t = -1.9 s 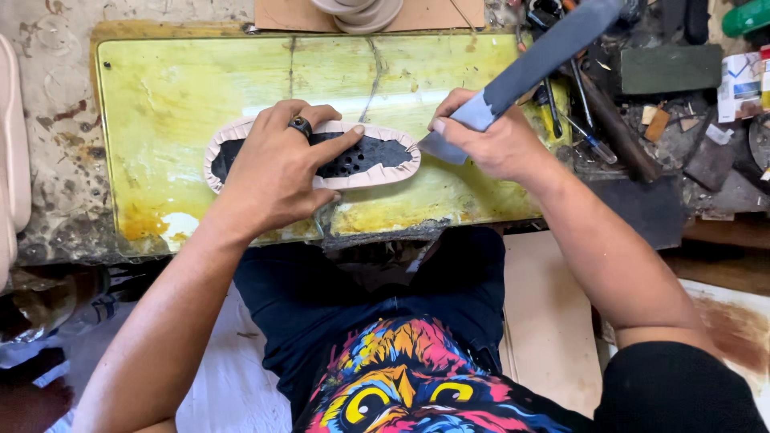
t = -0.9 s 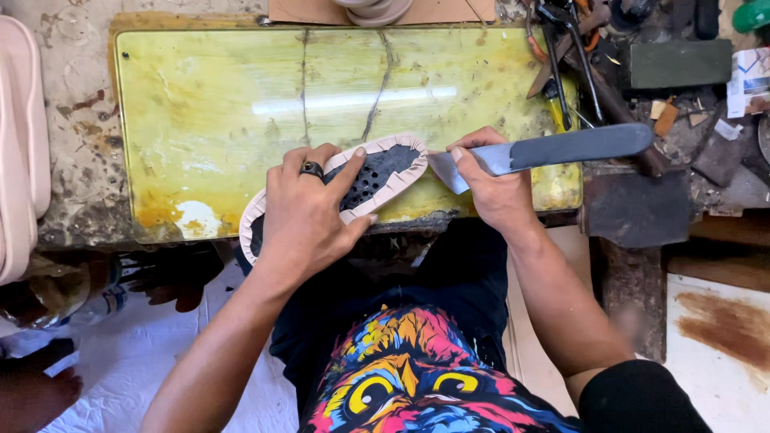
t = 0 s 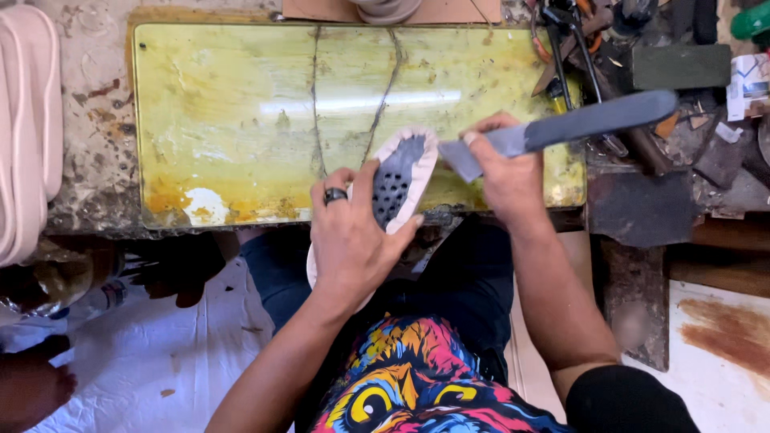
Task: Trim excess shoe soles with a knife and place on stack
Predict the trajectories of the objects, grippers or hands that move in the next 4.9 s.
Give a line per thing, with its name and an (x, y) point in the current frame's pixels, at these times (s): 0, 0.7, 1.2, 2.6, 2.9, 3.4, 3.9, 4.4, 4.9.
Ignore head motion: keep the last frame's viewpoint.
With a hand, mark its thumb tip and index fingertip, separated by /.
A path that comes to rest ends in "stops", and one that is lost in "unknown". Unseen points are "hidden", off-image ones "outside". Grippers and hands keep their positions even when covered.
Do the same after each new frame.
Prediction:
pink sole with black underside: (383, 210) (408, 192) (412, 195) (415, 192) (420, 192) (420, 192) (420, 191) (377, 198) outside
long knife with dark handle: (553, 132) (523, 56) (550, 86) (581, 209) (618, 259) (530, 166) (722, 116) (712, 118) (712, 118)
left hand: (415, 219)/(373, 161) (411, 114)/(409, 94) (405, 114)/(406, 100) (410, 115)/(404, 98) (391, 188)/(402, 166) (509, 234)/(507, 185) (475, 193)/(437, 124) (415, 195)/(381, 94) outside
right hand: (468, 136)/(467, 134) (457, 89)/(458, 94) (466, 106)/(462, 110) (504, 178)/(508, 175) (567, 178)/(571, 172) (533, 197)/(570, 149) (702, 128)/(726, 105) (545, 263)/(541, 254) (494, 278)/(505, 270)

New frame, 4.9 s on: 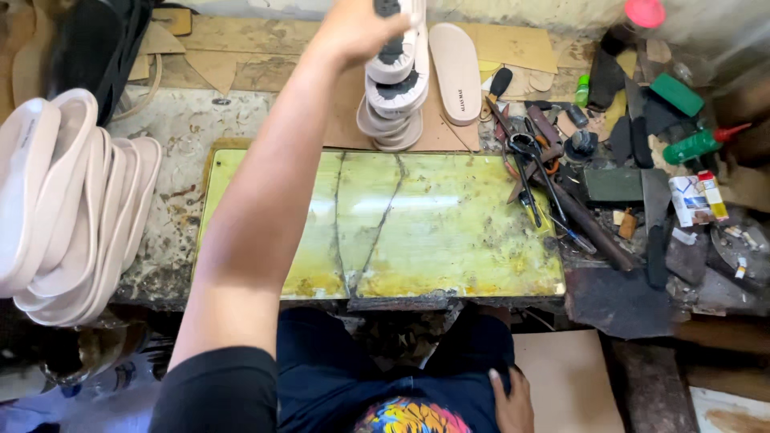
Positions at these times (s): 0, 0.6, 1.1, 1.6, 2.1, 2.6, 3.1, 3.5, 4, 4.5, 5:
pink sole with black underside: (395, 30) (386, 55) stops
long knife with dark handle: (656, 229) (656, 229) (656, 229) (656, 229) (656, 229) (673, 218) (665, 231) (656, 236) (665, 224) (666, 208) (740, 288)
pink sole with black underside: (24, 190) (24, 190) (4, 183) (294, 217) (384, 231) (375, 239) stops
left hand: (409, 30)/(393, 4) (189, 206)/(180, 163) (46, 186)/(3, 154) (276, 263)/(285, 203) (394, 270)/(422, 232) unknown
right hand: (495, 373)/(507, 366) (493, 373)/(495, 370) (492, 335)/(506, 339) (516, 353)/(512, 347) (689, 288)/(697, 290) (659, 222)/(677, 201) (642, 227)/(649, 211) (647, 233)/(634, 215) (659, 204)/(660, 211) (652, 215)/(666, 193) (728, 310)/(753, 275)

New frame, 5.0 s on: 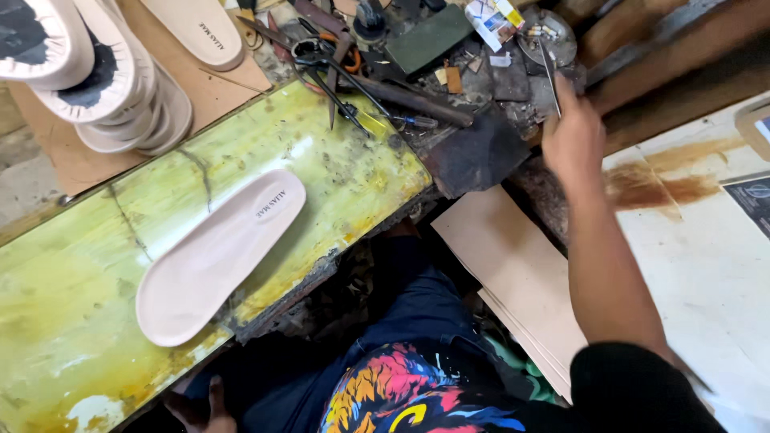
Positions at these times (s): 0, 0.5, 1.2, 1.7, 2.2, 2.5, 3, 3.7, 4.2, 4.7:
long knife with dark handle: (555, 90) (541, 158) (515, 245) (501, 290) (364, 211) (374, 209) (586, 150) (549, 149) (540, 155) (555, 159)
pink sole with black underside: (219, 257) (219, 257) (219, 257) (219, 257) (219, 257) (219, 257) (219, 257) (244, 245) (213, 288) (212, 248)
left hand: (215, 378)/(163, 389) (225, 364)/(194, 364) (227, 359)/(207, 361) (254, 369)/(239, 414) (374, 284)/(375, 264) (404, 278)/(409, 264) (317, 305)/(297, 262) (222, 244)/(225, 221) (227, 278)/(244, 237) (133, 269)/(50, 282)
right hand: (555, 115)/(559, 72) (556, 179)/(545, 147) (512, 246)/(505, 251) (495, 281)/(488, 290) (363, 208)/(339, 222) (349, 218)/(392, 163) (569, 128)/(535, 161) (512, 142)/(516, 146) (501, 150)/(501, 155) (518, 145)/(515, 145)

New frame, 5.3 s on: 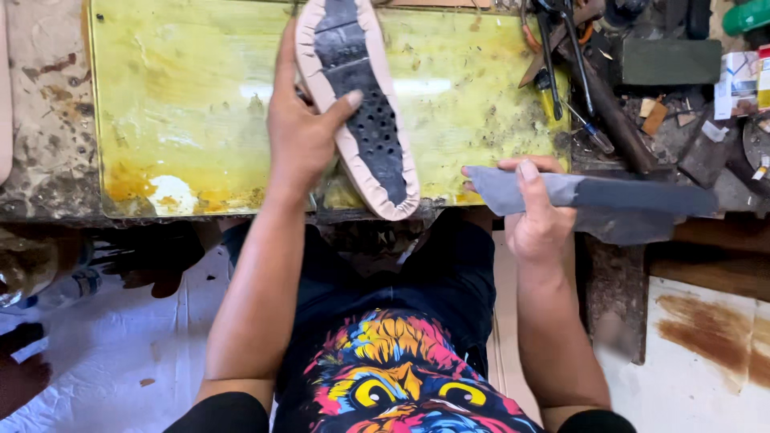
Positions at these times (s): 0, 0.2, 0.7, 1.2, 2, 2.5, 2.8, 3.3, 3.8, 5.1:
long knife with dark handle: (587, 192) (528, 128) (472, 53) (450, 58) (505, 112) (512, 166) (492, 83) (431, 84) (486, 101) (472, 68)
pink sole with black underside: (359, 102) (336, 99) (335, 102) (334, 103) (336, 110) (336, 110) (302, 89) (285, 132) (286, 136) (308, 164)
left hand: (356, 98)/(290, 22) (332, 82)/(289, 20) (332, 80)/(291, 27) (334, 82)/(296, 29) (331, 82)/(299, 47) (329, 80)/(298, 50) (287, 71)/(194, 36) (311, 195)/(318, 98) (316, 201)/(318, 109) (360, 182)/(300, 123)
right hand: (526, 168)/(512, 168) (438, 130)/(430, 134) (384, 89)/(387, 99) (380, 104)/(385, 113) (408, 136)/(411, 145) (423, 168)/(425, 175) (412, 108)/(416, 116) (383, 123)/(388, 134) (410, 141)/(407, 150) (422, 86)/(427, 88)

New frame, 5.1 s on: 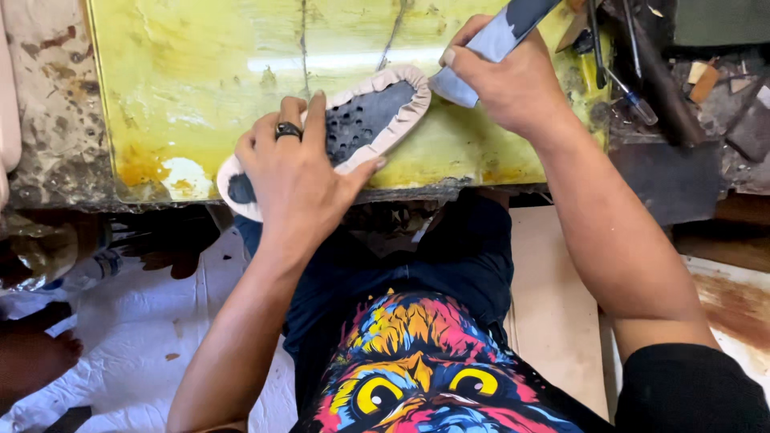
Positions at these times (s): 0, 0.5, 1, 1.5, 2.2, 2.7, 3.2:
long knife with dark handle: (508, 29) (551, 55) (527, 61) (561, 101) outside (509, 17) (542, 82)
pink sole with black underside: (327, 142) (329, 152) (371, 193) (383, 198) (407, 150) stops
left hand: (382, 160)/(318, 97) (381, 172)/(321, 105) (363, 185)/(349, 141) (368, 189)/(351, 156) (372, 174)/(366, 157) (357, 94)/(342, 65) (357, 89)/(345, 66)
right hand: (450, 51)/(456, 54) (453, 77)/(458, 84) (452, 82)/(460, 81) (449, 114)/(456, 116) (416, 45)/(415, 50) (411, 74)/(416, 85) (433, 101)/(430, 102)

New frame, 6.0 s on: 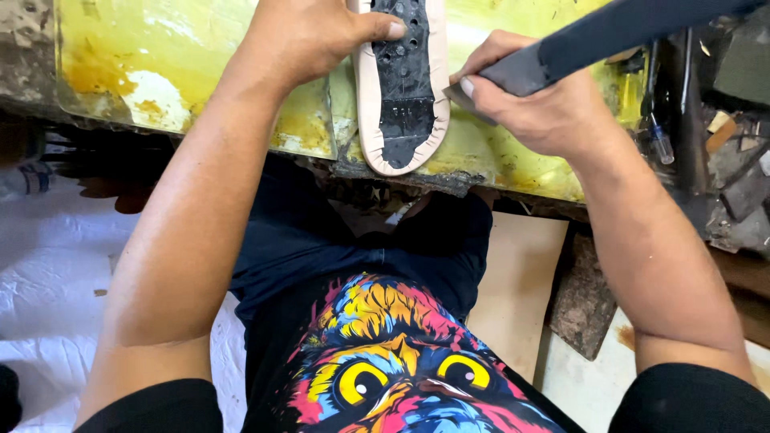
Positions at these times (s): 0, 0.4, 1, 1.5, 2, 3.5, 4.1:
long knife with dark handle: (584, 45) (613, 99) (608, 79) (524, 16) (564, 53) (627, 233) (534, 188)
pink sole with black underside: hidden (405, 56) (364, 45) (332, 41) (325, 35) (329, 109) (329, 109)
right hand: (470, 81)/(464, 85) (472, 101)/(471, 100) (463, 92)/(465, 92) (450, 50)/(452, 51) (465, 79)/(464, 81) (571, 145)/(570, 134) (533, 204)/(594, 152)

